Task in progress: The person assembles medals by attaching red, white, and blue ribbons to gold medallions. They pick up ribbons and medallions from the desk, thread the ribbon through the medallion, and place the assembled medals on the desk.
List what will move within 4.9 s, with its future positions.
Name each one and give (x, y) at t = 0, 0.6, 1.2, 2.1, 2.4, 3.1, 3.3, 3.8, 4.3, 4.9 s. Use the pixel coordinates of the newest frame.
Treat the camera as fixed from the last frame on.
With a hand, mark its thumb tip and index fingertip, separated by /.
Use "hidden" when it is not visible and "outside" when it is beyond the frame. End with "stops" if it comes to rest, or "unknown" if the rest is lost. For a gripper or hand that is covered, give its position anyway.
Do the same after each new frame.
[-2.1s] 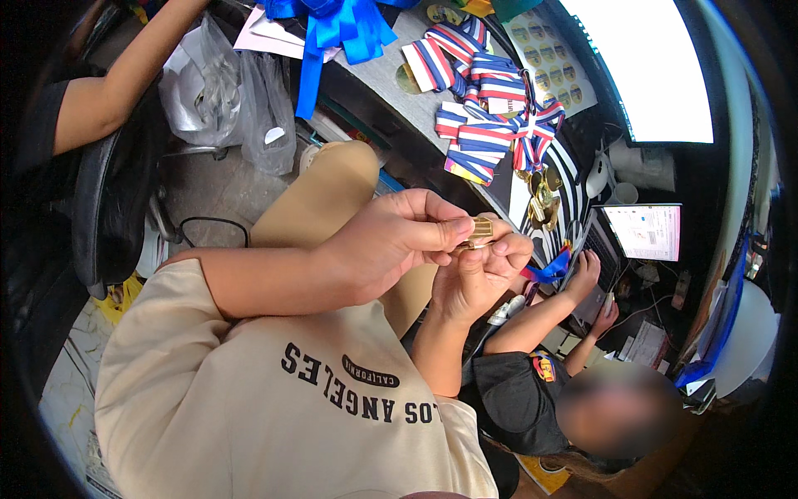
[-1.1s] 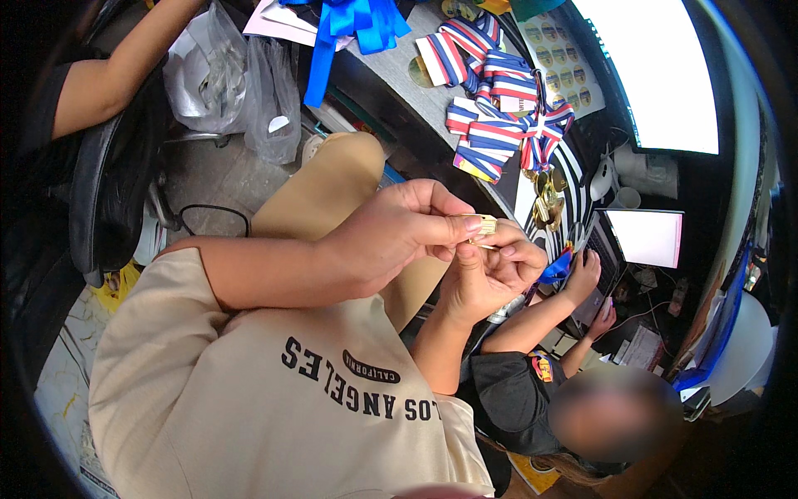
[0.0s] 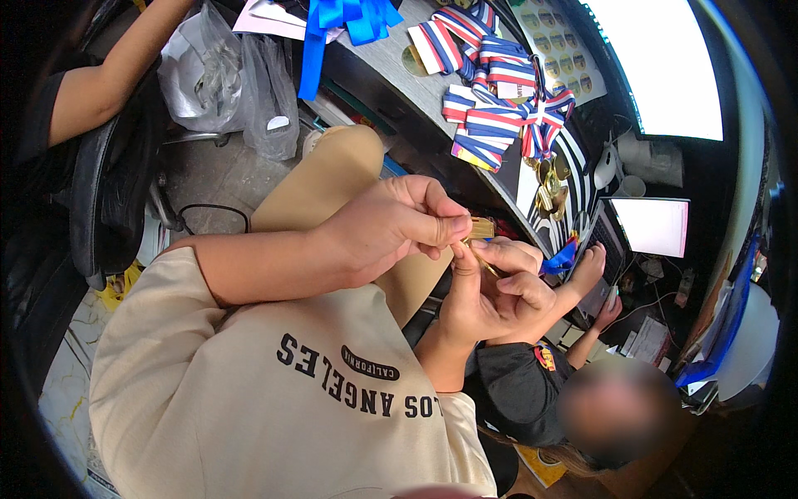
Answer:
gold ribbed metal clasp: (480, 228) (474, 243) (471, 247) (476, 243) (468, 222) (473, 226) (473, 227) (473, 230) (465, 242) (465, 256)
gold medallion with ring: (487, 267) (481, 274) (479, 276) (471, 260) (447, 259) hidden hidden hidden hidden hidden
left hand: (456, 224)/(452, 210) (454, 239)/(445, 227) (453, 243)/(440, 230) (458, 239)/(447, 230) (448, 220)/(446, 215) (457, 220)/(446, 219) (455, 223)/(446, 222) (447, 235)/(445, 221) (452, 241)/(437, 233) (455, 255)/(436, 251)
right hand: (456, 238)/(500, 282) (444, 250)/(498, 289) (435, 255)/(497, 287) (457, 261)/(500, 265) (455, 249)/(487, 246) (460, 246)/(499, 278) (456, 249)/(494, 288) (458, 249)/(494, 294) (453, 253)/(493, 294) (444, 266)/(495, 292)

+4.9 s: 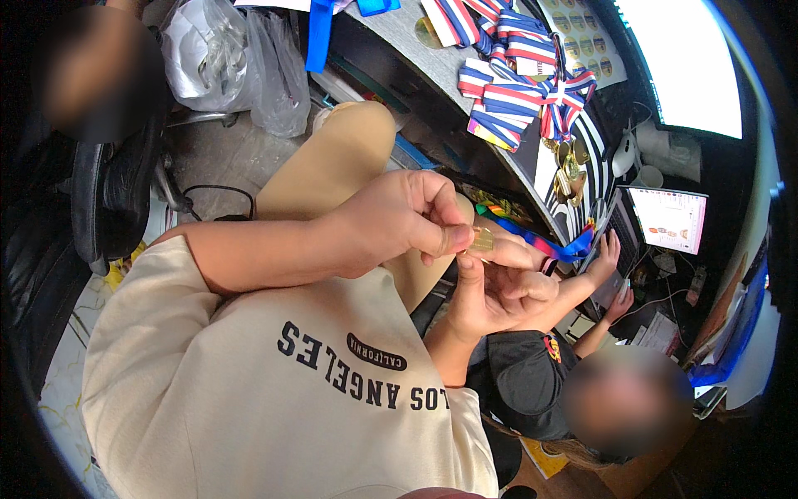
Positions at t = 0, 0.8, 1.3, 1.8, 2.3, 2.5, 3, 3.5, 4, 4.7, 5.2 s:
gold ribbed metal clasp: (481, 240) (452, 209) (426, 216) (433, 220) (430, 227) (431, 225) (428, 226) (424, 231) (433, 235) (416, 250) (411, 249)
gold medallion with ring: hidden (458, 250) (442, 248) (453, 252) (445, 255) (448, 256) (452, 260) (446, 260) (451, 257) (443, 280) (436, 280)
left hand: (471, 238)/(451, 233) (432, 204)/(437, 200) (414, 205)/(426, 207) (414, 223)/(428, 207) (414, 231)/(424, 218) (414, 230)/(427, 215) (412, 231)/(422, 215) (413, 231)/(419, 218) (418, 240)/(428, 226) (408, 250)/(417, 240) (409, 246)/(413, 242)
right hand: (459, 250)/(511, 280) (456, 242)/(457, 229) (423, 243)/(429, 229) (435, 246)/(442, 234) (429, 249)/(437, 238) (427, 250)/(438, 237) (430, 249)/(445, 241) (422, 248)/(437, 240) (426, 249)/(440, 238) (413, 262)/(438, 260) (414, 257)/(430, 257)

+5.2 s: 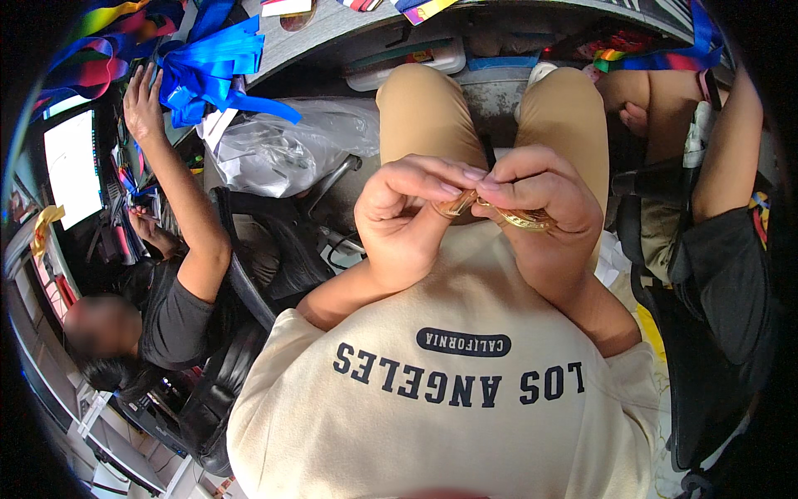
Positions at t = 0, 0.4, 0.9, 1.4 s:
gold ribbed metal clasp: (458, 203) (457, 205) (456, 201) (471, 178)
gold medallion with ring: (524, 217) (523, 214) (520, 212) (529, 188)
left hand: (461, 198)/(445, 198) (462, 197)/(445, 197) (469, 197)/(440, 191) (470, 196)/(459, 160)
right hand: (483, 204)/(486, 198) (472, 211)/(485, 197) (474, 205)/(484, 193) (480, 197)/(490, 179)

